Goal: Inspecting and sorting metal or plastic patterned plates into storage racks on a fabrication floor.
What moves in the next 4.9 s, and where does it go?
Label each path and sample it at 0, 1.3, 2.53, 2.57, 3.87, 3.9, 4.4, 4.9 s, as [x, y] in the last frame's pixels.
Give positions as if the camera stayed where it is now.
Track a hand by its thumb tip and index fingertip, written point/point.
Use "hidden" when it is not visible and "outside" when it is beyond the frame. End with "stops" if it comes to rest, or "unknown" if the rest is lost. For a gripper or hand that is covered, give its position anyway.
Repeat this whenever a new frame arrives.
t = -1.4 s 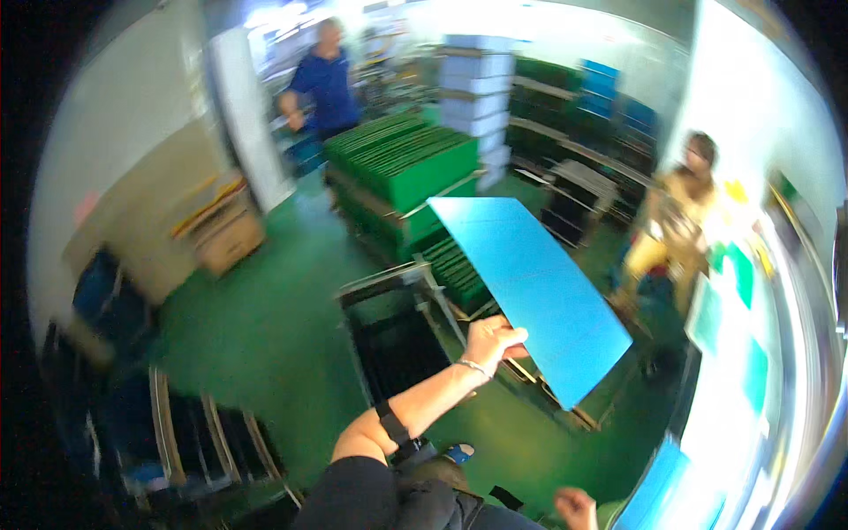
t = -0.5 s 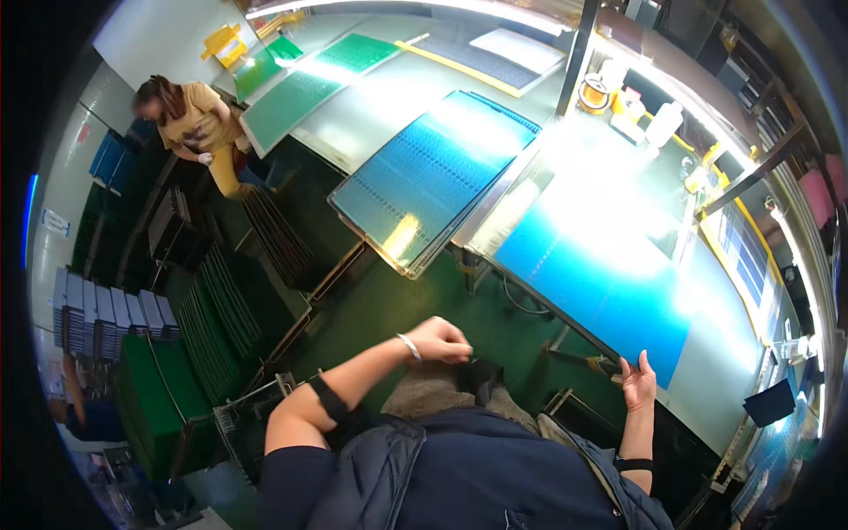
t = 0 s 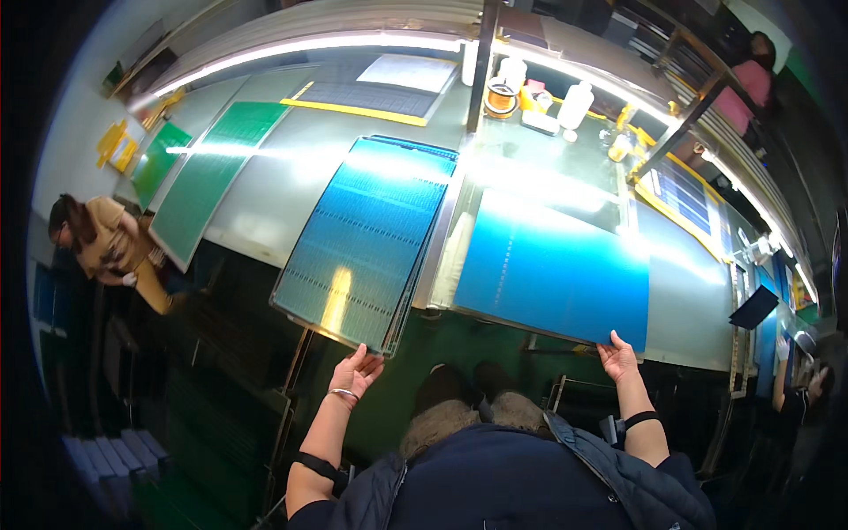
blue plate: [556, 272] [546, 254] [635, 271] [638, 272] [346, 409] stops
transparent patterned film with black edges: [368, 236] [368, 236] [368, 236] [368, 236] [368, 236] [368, 236] [368, 236] [361, 217]
left hand: [362, 346]/[365, 350] [362, 343]/[354, 356] [383, 317]/[381, 297] [381, 317]/[380, 297] [394, 336]/[388, 318] [395, 336]/[389, 319] [391, 331]/[393, 321] [354, 299]/[349, 296]
right hand: [614, 329]/[611, 329] [613, 334]/[609, 334] [631, 329]/[626, 335] [632, 328]/[627, 334] [527, 306]/[518, 285] [522, 301]/[512, 279] [422, 223]/[409, 206] [437, 244]/[410, 222]

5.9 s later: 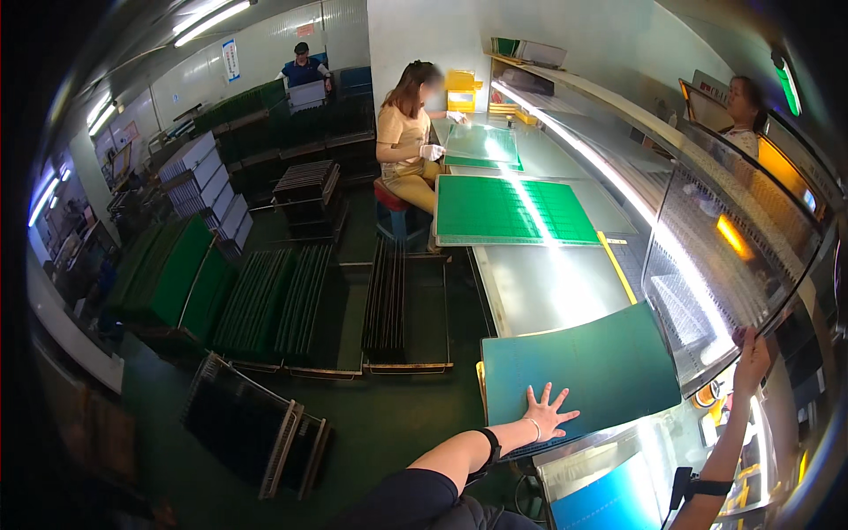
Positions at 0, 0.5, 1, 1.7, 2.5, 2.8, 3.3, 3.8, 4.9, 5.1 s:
transparent patterned film with black edges: [729, 258] [673, 396] [574, 513] outside outside stops
right hand: [751, 330]/[743, 333] [699, 445]/[695, 431] outside outside outside outside outside outside stops

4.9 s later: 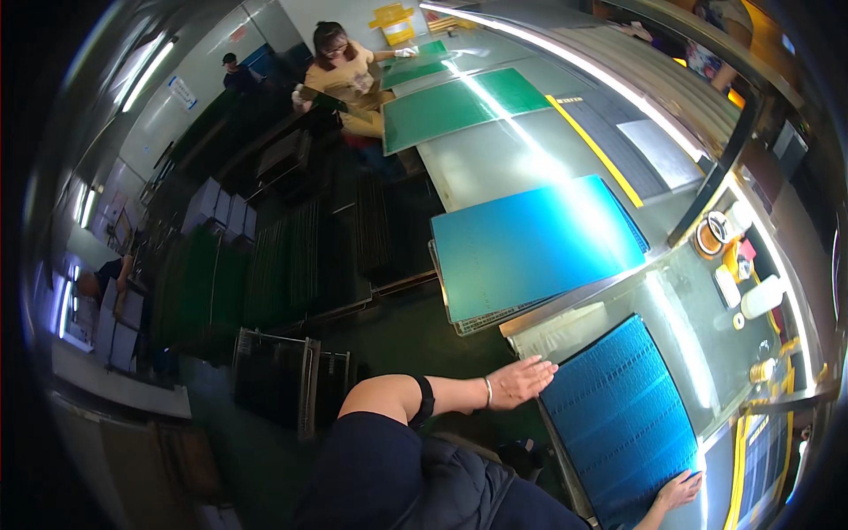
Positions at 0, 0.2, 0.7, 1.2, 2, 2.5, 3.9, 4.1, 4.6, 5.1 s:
blue plate: [537, 246] [537, 246] [537, 246] [537, 246] [537, 246] [537, 246] [537, 246] [537, 246] [537, 246] [516, 236]
left hand: [536, 390]/[552, 376] [581, 421]/[602, 398] [632, 346]/[638, 320] [630, 338]/[636, 321] [637, 348]/[640, 310] [529, 412]/[555, 377] [477, 344]/[488, 298] [461, 328]/[478, 316] [473, 326]/[492, 308] [426, 194]/[425, 198]
right hand: [690, 474]/[704, 473] [686, 474]/[704, 469] [676, 486]/[694, 475] [647, 504]/[667, 492] [685, 472]/[705, 467] outside [573, 448]/[594, 434] [596, 442]/[615, 428] [609, 419]/[626, 402] [600, 458]/[618, 445]

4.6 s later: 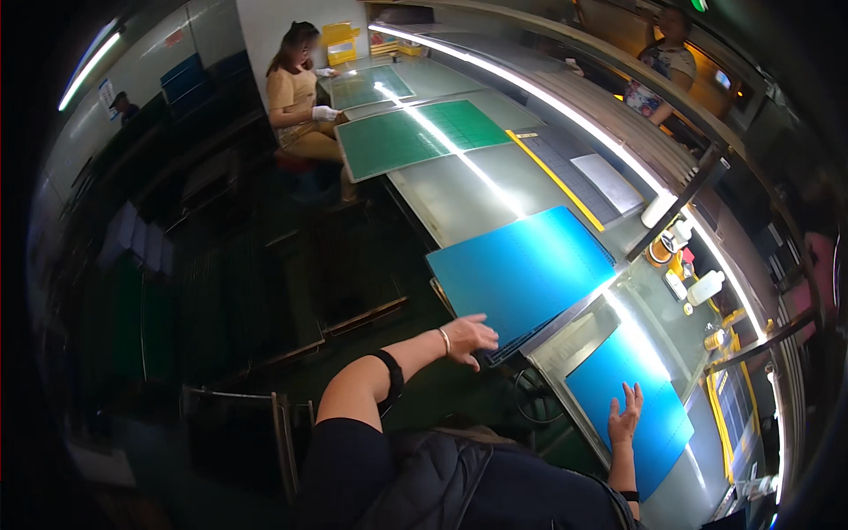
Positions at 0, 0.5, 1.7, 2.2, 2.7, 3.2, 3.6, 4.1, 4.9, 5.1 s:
blue plate: [522, 276] [508, 265] [547, 313] [549, 306] [549, 311] [529, 319] [351, 350] [182, 422] [199, 414] [194, 410]
transparent patterned film with black edges: hidden hidden [551, 317] [554, 310] [558, 316] [545, 317] [569, 278] [568, 280] [579, 278] [581, 277]
left hand: [480, 355]/[496, 334] [423, 226]/[421, 231] [538, 393]/[541, 378] [537, 387]/[547, 379] [536, 389]/[548, 382] [513, 337]/[510, 324] [339, 396]/[327, 378] [197, 429]/[188, 428] [204, 424]/[199, 421] [200, 420]/[194, 415]
right hand: [617, 402]/[626, 385] [617, 435]/[627, 420] [534, 405]/[553, 377] [551, 393]/[558, 390] [556, 394]/[558, 398] [564, 378]/[556, 381] [627, 314]/[623, 319] [642, 311]/[638, 313] stops

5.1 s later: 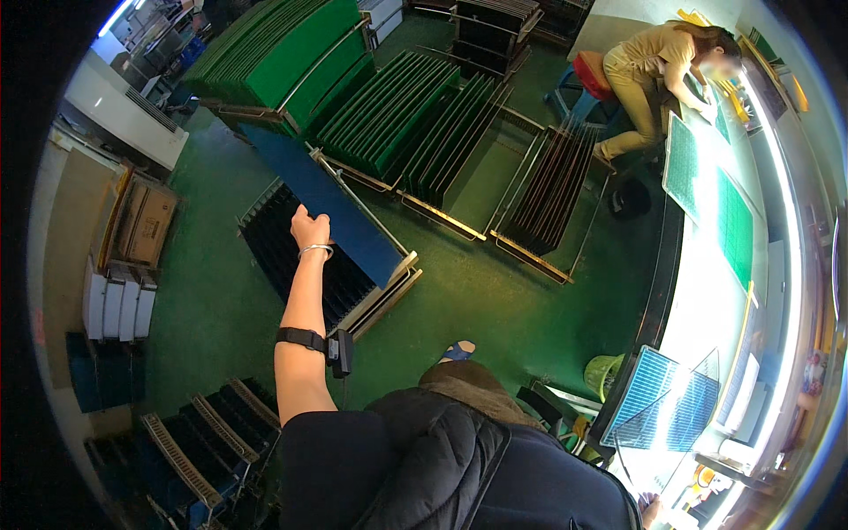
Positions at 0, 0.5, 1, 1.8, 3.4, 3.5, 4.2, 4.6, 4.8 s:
transparent patterned film with black edges: [669, 427] [669, 425] [665, 431] [665, 429] outside outside outside stops
left hand: [322, 218]/[319, 206] [323, 215]/[306, 218] [316, 211]/[308, 210] [337, 185]/[309, 186] outside outside [596, 486]/[608, 492] [591, 488]/[605, 493] [589, 490]/[605, 494]
right hand: [659, 494]/[656, 492] [657, 488]/[653, 486] [654, 475]/[650, 475] [656, 469]/[652, 469] outside outside outside stops

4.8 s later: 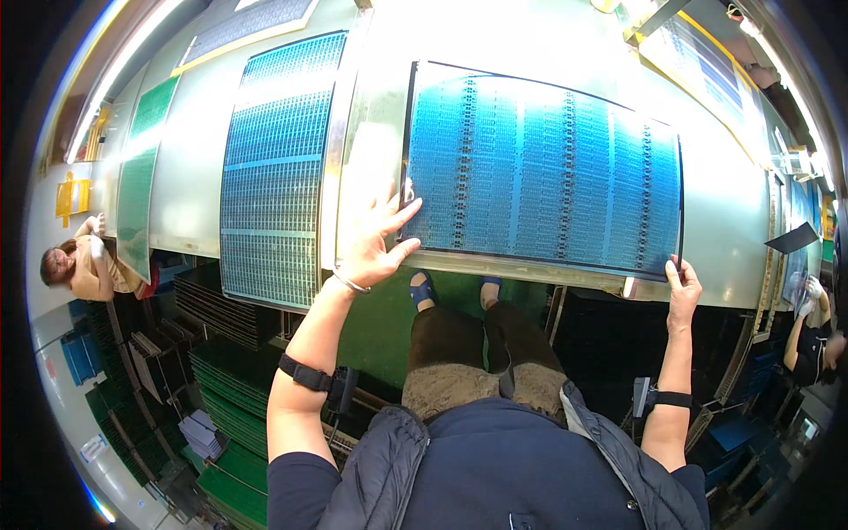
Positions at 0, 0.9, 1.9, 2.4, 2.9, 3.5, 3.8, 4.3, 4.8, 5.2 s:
blue plate: [546, 172] [546, 172] [546, 172] [546, 172] [546, 172] [546, 172] [546, 172] [546, 172] [549, 207] [553, 219]
transparent patterned film with black edges: [546, 172] [545, 178] [547, 176] [545, 180] [561, 183] [561, 183] [561, 183] [561, 183] [549, 207] [552, 218]
left hand: [415, 244]/[421, 202] [400, 249]/[409, 205] [396, 247]/[398, 215] [447, 110]/[432, 77] [430, 103]/[419, 75] [423, 100]/[415, 72] [428, 105]/[411, 72] [410, 119]/[379, 87] [430, 287]/[408, 226] [375, 245]/[399, 226]
right hand: [670, 262]/[671, 256] [668, 157]/[671, 140] [658, 157]/[670, 138] [662, 160]/[672, 141] [647, 284]/[675, 237] [657, 278]/[676, 235] [599, 270]/[611, 216] [659, 178]/[675, 158] [622, 336]/[653, 295] [658, 297]/[651, 286]

